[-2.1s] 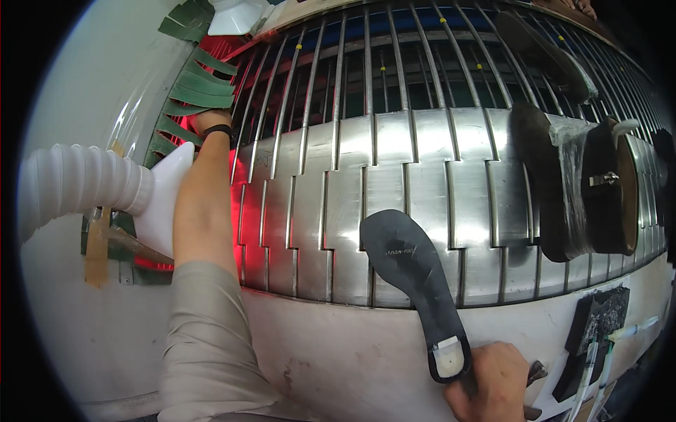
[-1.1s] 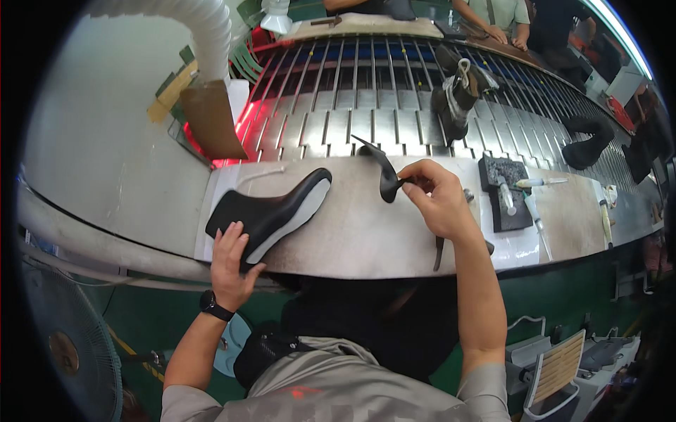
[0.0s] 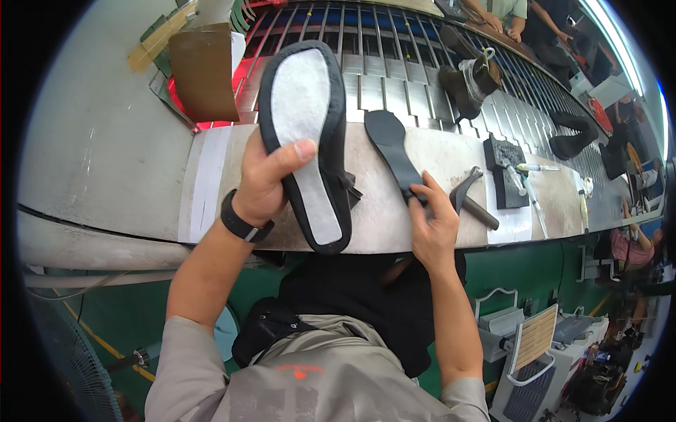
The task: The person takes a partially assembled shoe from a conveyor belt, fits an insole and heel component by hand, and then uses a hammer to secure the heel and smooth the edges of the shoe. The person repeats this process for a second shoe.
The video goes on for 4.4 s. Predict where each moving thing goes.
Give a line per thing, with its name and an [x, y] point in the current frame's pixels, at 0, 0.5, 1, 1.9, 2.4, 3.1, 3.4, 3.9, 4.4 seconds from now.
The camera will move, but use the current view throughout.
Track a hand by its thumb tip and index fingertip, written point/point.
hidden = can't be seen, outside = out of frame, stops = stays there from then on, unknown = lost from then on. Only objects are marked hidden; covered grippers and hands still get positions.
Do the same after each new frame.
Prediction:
black leather ankle boot: [308, 142] [337, 148] [373, 190] [366, 212] [371, 221] [379, 241] [398, 200] [398, 200] [390, 207]
black sole with stiletto heel: [395, 153] [393, 270] [407, 285] [392, 275] [400, 294] [446, 227] [462, 192] [467, 185] [457, 182]
left hand: [307, 143]/[319, 104] [344, 176]/[342, 114] [386, 193]/[408, 125] [375, 363]/[428, 190] [397, 268]/[433, 200] [433, 136]/[471, 136] [439, 68]/[478, 97] [452, 91]/[488, 103] [431, 149]/[454, 92]
right hand: [414, 199]/[415, 182] [400, 275]/[387, 274] [395, 324]/[375, 272] [363, 309]/[355, 306] [367, 308]/[358, 303] [451, 241]/[415, 222] [477, 186]/[435, 186] [480, 165]/[448, 166] [467, 183]/[431, 184]

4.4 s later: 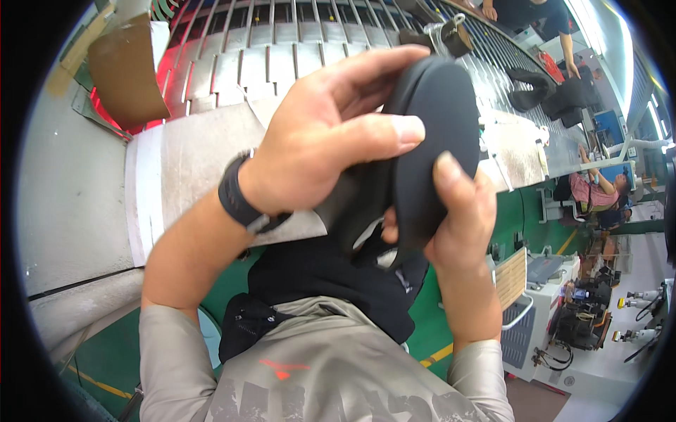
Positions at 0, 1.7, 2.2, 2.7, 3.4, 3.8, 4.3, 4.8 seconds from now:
black leather ankle boot: [364, 190] [283, 163] [294, 189] [300, 176] [305, 174] [304, 175] [311, 166] [309, 159]
black sole with stiletto heel: [433, 153] [280, 226] [296, 216] [305, 206] [307, 211] [305, 206] [313, 203] [313, 201]
left hand: [410, 123]/[422, 55] [223, 227]/[230, 194] [265, 225]/[260, 185] [270, 219]/[259, 188] [297, 226]/[286, 183] [289, 209]/[287, 185] [292, 209]/[295, 184] [301, 203]/[303, 188]
right hand: [447, 154]/[403, 156] [285, 228]/[300, 224] [303, 219]/[317, 202] [298, 212]/[319, 197] [310, 213]/[326, 195] [310, 206]/[323, 197] [328, 201]/[344, 186] [334, 179]/[348, 172]

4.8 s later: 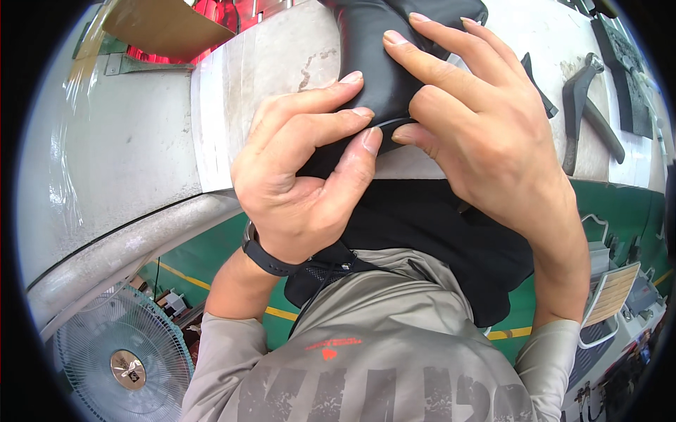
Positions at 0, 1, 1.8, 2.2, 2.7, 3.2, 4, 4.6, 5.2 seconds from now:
black leather ankle boot: [380, 63] [385, 36] [333, 110] [298, 131] [300, 133] [388, 76] [398, 87] [395, 90] [401, 90]
black sole with stiletto heel: [389, 133] [397, 121] [376, 139] [333, 141] [333, 128] [437, 61] [453, 91] [452, 96] [456, 69]
left hand: [364, 136]/[361, 112] [396, 127]/[361, 102] [365, 82]/[372, 25] [254, 16]/[361, 33] [289, 10]/[367, 37] outside outside outside [453, 11]/outside
right hand: [435, 100]/[454, 90] [433, 128]/[447, 98] [414, 164]/[419, 64] [374, 149]/[346, 124] [375, 128]/[342, 103] outside [416, 18]/[472, 47] [425, 67]/[478, 72] [424, 91]/[446, 77]

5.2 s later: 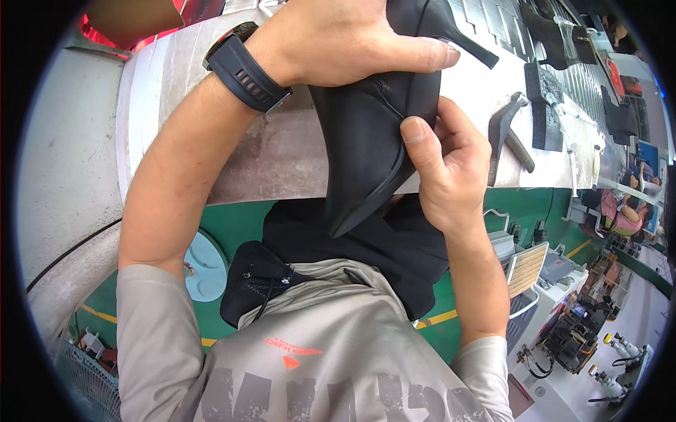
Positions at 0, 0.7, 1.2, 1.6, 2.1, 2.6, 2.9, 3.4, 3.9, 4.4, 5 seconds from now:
black leather ankle boot: [370, 116] [380, 95] [355, 99] [353, 100] [376, 129] [403, 131] [404, 121] [404, 117] [418, 117] [425, 122] [422, 110]
black sole with stiletto heel: [425, 105] [361, 134] [357, 150] [360, 165] [388, 164] [421, 156] [418, 154] [423, 152] [418, 150] [430, 156] [445, 146]
cobbler's hammer: [504, 133] [504, 133] [504, 133] [504, 133] [504, 133] [504, 133] [504, 133] [507, 140] [488, 190] [467, 215] [457, 234]
left hand: [443, 60]/outside [354, 161]/[326, 49] [353, 187]/[352, 95] [359, 193]/[363, 125] [392, 182]/[380, 119] [407, 165]/[392, 135] [396, 157]/[381, 132] [391, 152]/[423, 84] [409, 149]/[447, 77] [410, 152]/[454, 79] [431, 126]/[452, 81]
right hand: [395, 121]/[404, 107] [414, 137]/[448, 71] [379, 163]/[422, 82] [391, 157]/[418, 89] [421, 158]/[461, 129] [430, 154]/[463, 145] [433, 137]/[462, 133] [498, 133]/[507, 114] [483, 159]/[498, 138] [448, 210]/[475, 177] [430, 202]/[463, 169]

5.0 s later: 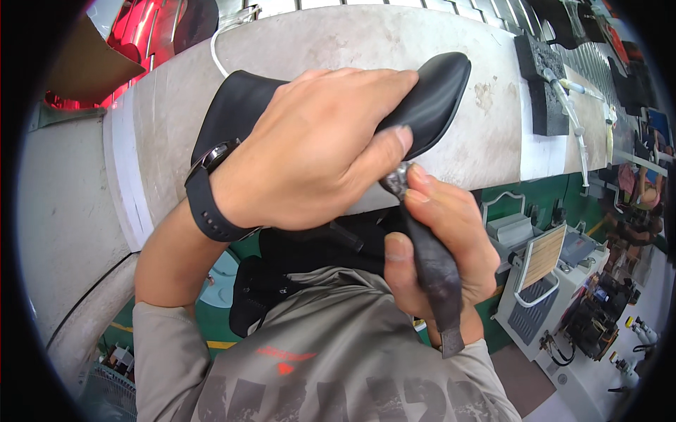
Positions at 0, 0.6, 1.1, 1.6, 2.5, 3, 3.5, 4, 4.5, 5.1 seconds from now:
black leather ankle boot: [375, 121] [370, 146] [398, 133] [398, 127] [444, 36] [534, 155] [299, 169] [310, 135] [316, 119] [306, 137]
black sole with stiletto heel: [407, 158] [377, 185] [404, 169] [417, 146] [456, 94] [628, 246] [419, 163] [388, 146] [376, 124] [366, 132]
cobbler's hammer: [431, 253] [421, 271] [479, 257] [522, 203] [518, 104] [615, 383] [537, 373] [461, 309] [519, 157] [459, 103]
left hand: [386, 138]/[410, 78] [408, 109]/[410, 78] [373, 162]/[426, 66] [374, 168]/[429, 67] [408, 113]/outside [523, 189]/[597, 87] [436, 256]/[477, 267] [400, 212]/[385, 179] [400, 233]/[378, 188] [395, 240]/[377, 209]
right hand: [392, 225]/[420, 189] [383, 227]/[408, 199] [419, 225]/[455, 194] [446, 208]/[471, 162] [486, 73]/[475, 68] [562, 411]/[618, 324] [477, 379]/[486, 315] [431, 302]/[441, 272] [536, 131]/[495, 118] [441, 85]/[425, 90]

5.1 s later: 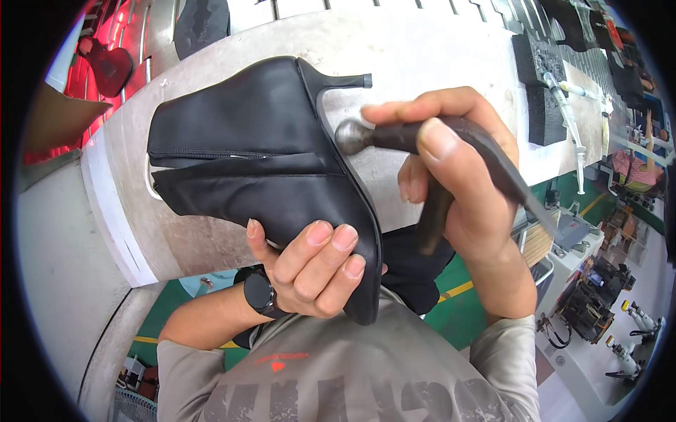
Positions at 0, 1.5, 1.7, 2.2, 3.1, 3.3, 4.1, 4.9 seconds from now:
black leather ankle boot: [280, 169] [322, 246] [371, 284] outside outside stops
black sole with stiletto heel: [343, 158] [355, 304] [377, 339] outside outside stops
cobbler's hammer: [444, 148] [486, 113] stops
black sole with stiletto heel: [201, 26] [201, 26] [201, 26] [201, 26] outside outside outside [371, 69]
left hand: [379, 266]/[356, 256] [201, 366]/[174, 252] [209, 343]/[163, 205] [298, 207]/[278, 154] unknown
right hand: [423, 126]/[404, 122] [510, 178]/[426, 137] [525, 222]/[475, 148] outside outside outside outside [293, 131]/[292, 119]

